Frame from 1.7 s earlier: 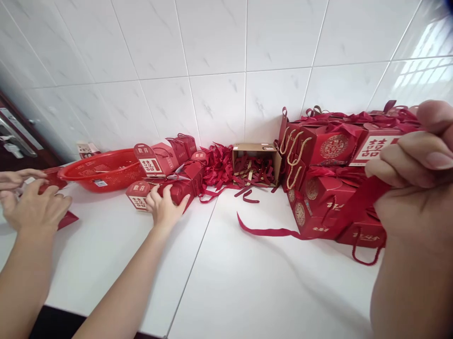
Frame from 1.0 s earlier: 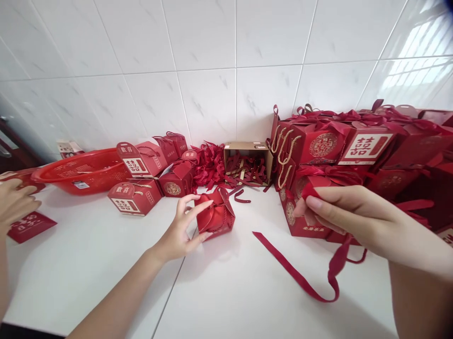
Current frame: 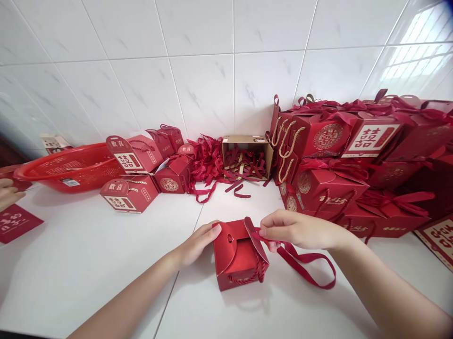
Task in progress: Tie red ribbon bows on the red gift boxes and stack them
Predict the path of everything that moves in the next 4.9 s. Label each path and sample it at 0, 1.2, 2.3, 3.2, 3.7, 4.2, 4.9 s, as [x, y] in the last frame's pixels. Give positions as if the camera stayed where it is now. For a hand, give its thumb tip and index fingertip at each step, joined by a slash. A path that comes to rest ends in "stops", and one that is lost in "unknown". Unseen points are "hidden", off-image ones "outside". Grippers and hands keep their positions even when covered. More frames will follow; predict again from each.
small red gift box with rope handles: [239, 254] [245, 278] [246, 271] [256, 265] [263, 270] [268, 273] [266, 270]
red satin ribbon: [306, 267] [318, 280] [321, 282] [349, 259] [266, 255] [270, 260] [238, 230]
left hand: [223, 224]/[235, 235] [233, 310]/[236, 325] [237, 239]/[244, 235] [236, 246]/[235, 221] [226, 240]/[217, 226] [232, 246]/[219, 230] [191, 234]/[188, 235]
right hand: [259, 233]/[273, 251] [251, 247]/[265, 263] [256, 240]/[270, 256] [376, 203]/[362, 223] [253, 229]/[259, 244] [253, 235]/[260, 254] [285, 223]/[288, 233]

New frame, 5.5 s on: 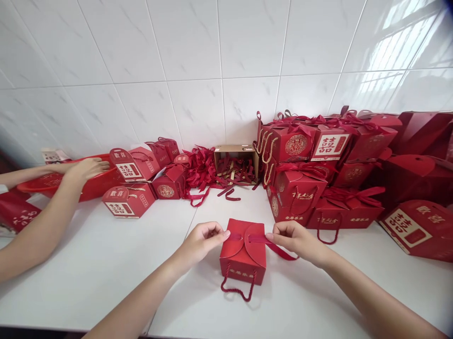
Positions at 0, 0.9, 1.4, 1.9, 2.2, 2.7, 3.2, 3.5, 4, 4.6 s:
red satin ribbon: [255, 239] [251, 242] [247, 235] [246, 238] [245, 239] [246, 238] [240, 238] [241, 238] [242, 235] [244, 225]
left hand: [233, 232]/[222, 243] [213, 238]/[209, 246] [211, 244]/[214, 234] [198, 246]/[198, 241] [183, 252]/[184, 241] [180, 258]/[180, 247] [190, 263]/[188, 254] [190, 259]/[188, 252] [180, 244]/[180, 235] [211, 186]/[216, 181]
right hand: [267, 233]/[283, 245] [321, 245]/[320, 242] [277, 251]/[271, 234] [275, 248]/[274, 234] [287, 235]/[285, 236] [289, 233]/[294, 238] [289, 233]/[291, 230] [298, 231]/[299, 233] [309, 223]/[309, 228] [292, 178]/[284, 177]

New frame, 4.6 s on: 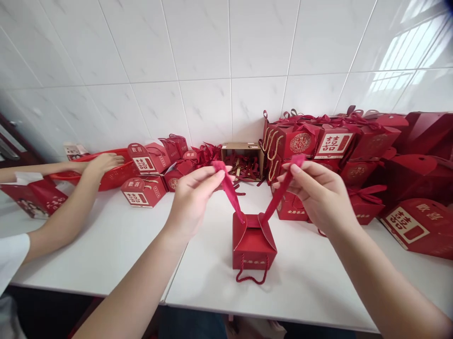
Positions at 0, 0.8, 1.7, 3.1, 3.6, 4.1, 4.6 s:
red satin ribbon: [251, 207] [252, 183] [244, 187] [245, 227] [247, 226] [249, 233] [258, 238]
left hand: [223, 174]/[228, 170] [242, 132]/[248, 134] [242, 168]/[245, 159] [236, 225]/[232, 216] [237, 225]/[229, 224] [240, 227]/[230, 237] [241, 229]/[227, 239]
right hand: [293, 169]/[287, 169] [273, 153]/[269, 148] [267, 179]/[252, 181] [258, 239]/[250, 216] [257, 226]/[265, 235] [262, 234]/[271, 243] [267, 233]/[279, 236]

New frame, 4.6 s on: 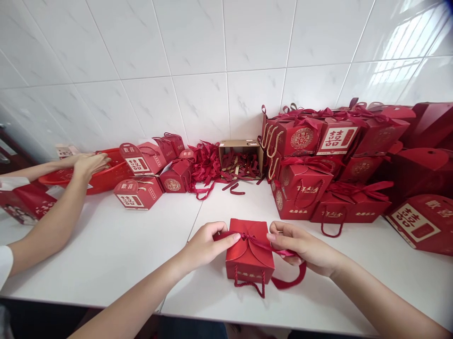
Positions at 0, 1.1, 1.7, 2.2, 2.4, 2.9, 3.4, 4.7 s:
small red gift box with rope handles: [249, 250] [257, 253] [255, 261] [251, 261] [253, 261] [254, 257] [251, 253] hidden
red satin ribbon: [258, 243] [252, 232] [253, 235] [249, 239] [250, 240] [253, 239] [252, 238] hidden
left hand: [240, 234]/[225, 244] [245, 230]/[254, 229] [242, 238]/[256, 230] [246, 246]/[253, 246] [245, 248]/[245, 247] [239, 239]/[232, 245] [238, 229]/[227, 242] [226, 221]/[220, 207]
right hand: [268, 238]/[281, 240] [260, 231]/[261, 242] [252, 240]/[255, 242] [258, 246]/[257, 245] [257, 248]/[252, 245] [272, 242]/[276, 243] [276, 244]/[280, 246] unknown

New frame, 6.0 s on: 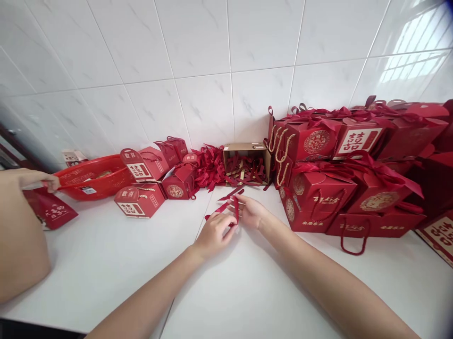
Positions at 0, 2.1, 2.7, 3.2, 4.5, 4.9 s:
small red gift box with rope handles: [180, 182] [242, 241] [274, 283] [281, 285] [285, 284] [288, 285]
red satin ribbon: [230, 209] hidden [348, 292] [362, 317] [363, 311] [370, 317]
left hand: [234, 225]/[235, 228] [222, 236]/[220, 244] [244, 304]/[248, 312] [274, 313]/[258, 307] [256, 304]/[233, 269] [259, 276]/[269, 265]

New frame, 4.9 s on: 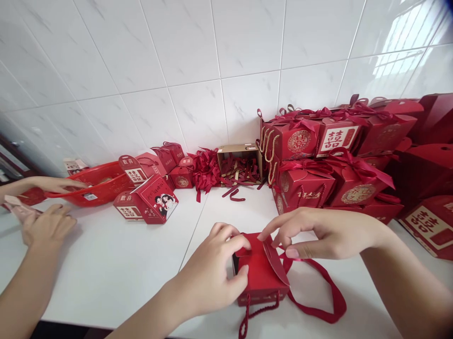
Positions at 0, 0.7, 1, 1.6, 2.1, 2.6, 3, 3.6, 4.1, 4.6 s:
red satin ribbon: [317, 287] [318, 287] [318, 286] [318, 287] [309, 280] [286, 262] [291, 280] [276, 260] [269, 254] [287, 256]
left hand: [243, 266]/[252, 256] [257, 266]/[261, 250] [258, 257]/[262, 252] [253, 247]/[258, 254] [236, 232]/[241, 232] [227, 249]/[222, 238] [224, 245]/[215, 234] [209, 247]/[207, 260] [242, 247]/[237, 247] [244, 248]/[231, 263]
right hand: [289, 258]/[293, 267] [271, 246]/[293, 251] [275, 246]/[296, 251] [270, 242]/[289, 249] [253, 231]/[255, 238] [254, 222]/[261, 238] [244, 241]/[250, 251] [258, 230]/[262, 236] [284, 262]/[291, 272] [304, 261]/[307, 263]

